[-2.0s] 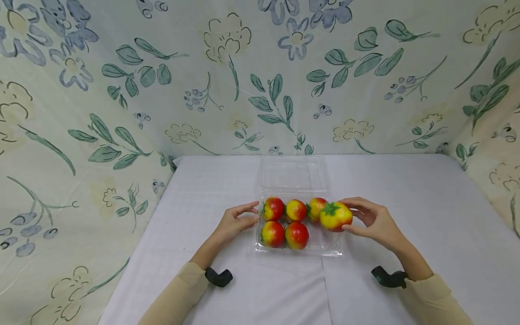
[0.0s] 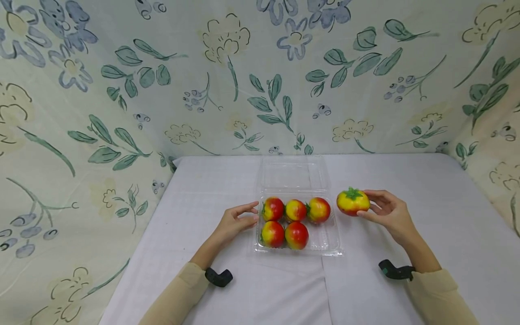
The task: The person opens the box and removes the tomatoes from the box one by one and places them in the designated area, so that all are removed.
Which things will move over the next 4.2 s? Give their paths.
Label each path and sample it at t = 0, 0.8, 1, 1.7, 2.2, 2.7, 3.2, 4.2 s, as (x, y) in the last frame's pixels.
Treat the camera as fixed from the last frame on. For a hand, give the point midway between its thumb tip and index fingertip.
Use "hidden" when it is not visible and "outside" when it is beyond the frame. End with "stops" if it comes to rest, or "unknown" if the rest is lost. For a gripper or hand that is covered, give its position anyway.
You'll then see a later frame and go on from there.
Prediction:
red and yellow tomato: (353, 202) (354, 194) (354, 193) (351, 190) stops
right hand: (366, 203) (366, 195) (366, 193) (363, 189) stops

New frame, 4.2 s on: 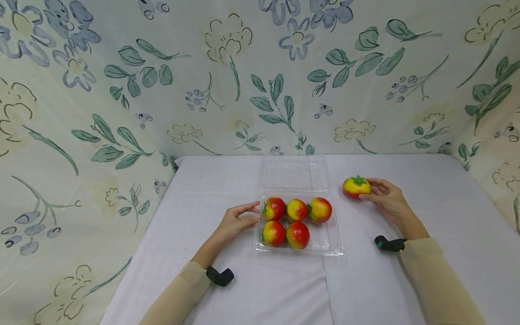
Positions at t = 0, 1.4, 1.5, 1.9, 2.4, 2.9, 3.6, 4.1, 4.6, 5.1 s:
right hand: (367, 187) (382, 183) (383, 183) (385, 182) (379, 186) (364, 194) (343, 206) (326, 219) (313, 227) (306, 230)

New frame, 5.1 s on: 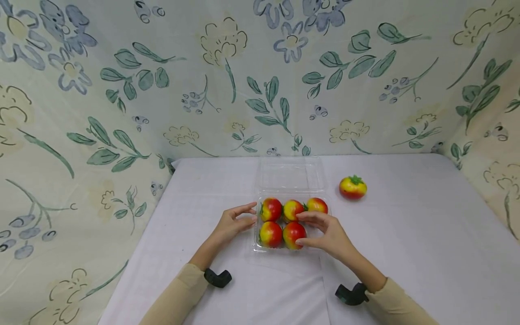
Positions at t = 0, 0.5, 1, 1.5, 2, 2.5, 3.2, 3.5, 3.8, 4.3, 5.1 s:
red and yellow tomato: (294, 236) (294, 236) (294, 235) (294, 235) (295, 235) (296, 235) (298, 235) (299, 234) (301, 233) (304, 230) (310, 224)
right hand: (302, 230) (300, 233) (299, 235) (298, 236) (299, 236) (299, 236) (303, 235) (305, 235) (308, 233) (312, 229) (321, 224)

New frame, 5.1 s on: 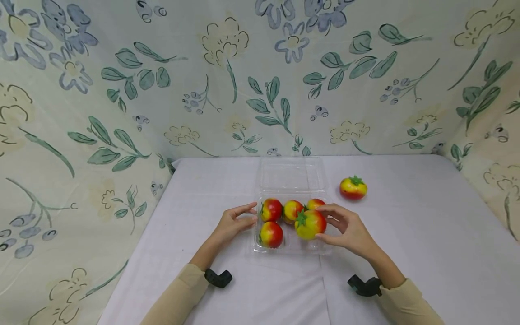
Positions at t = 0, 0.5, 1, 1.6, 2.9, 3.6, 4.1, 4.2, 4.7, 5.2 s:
red and yellow tomato: (310, 225) (319, 219) (330, 214) (341, 211) (363, 206) (373, 203) (380, 200) (381, 199) (386, 194) (386, 190)
right hand: (322, 224) (331, 220) (343, 214) (354, 211) (376, 206) (387, 204) (393, 202) (395, 201) (402, 196) (402, 193)

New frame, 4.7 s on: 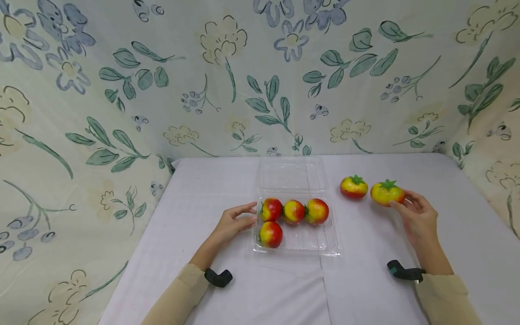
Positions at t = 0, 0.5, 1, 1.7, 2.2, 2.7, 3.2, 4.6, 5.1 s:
right hand: (403, 195) (403, 192) (401, 190) (399, 189) (396, 188) (396, 188) (396, 191) (401, 192) (405, 191)

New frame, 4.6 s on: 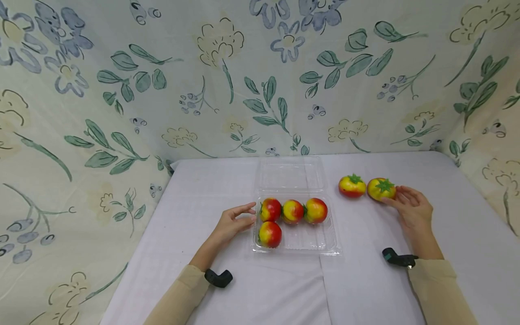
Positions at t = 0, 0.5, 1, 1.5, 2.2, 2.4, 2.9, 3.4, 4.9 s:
right hand: (398, 190) (403, 189) (401, 191) (388, 192) (364, 197) (357, 200) (338, 208) (314, 217) (278, 230)

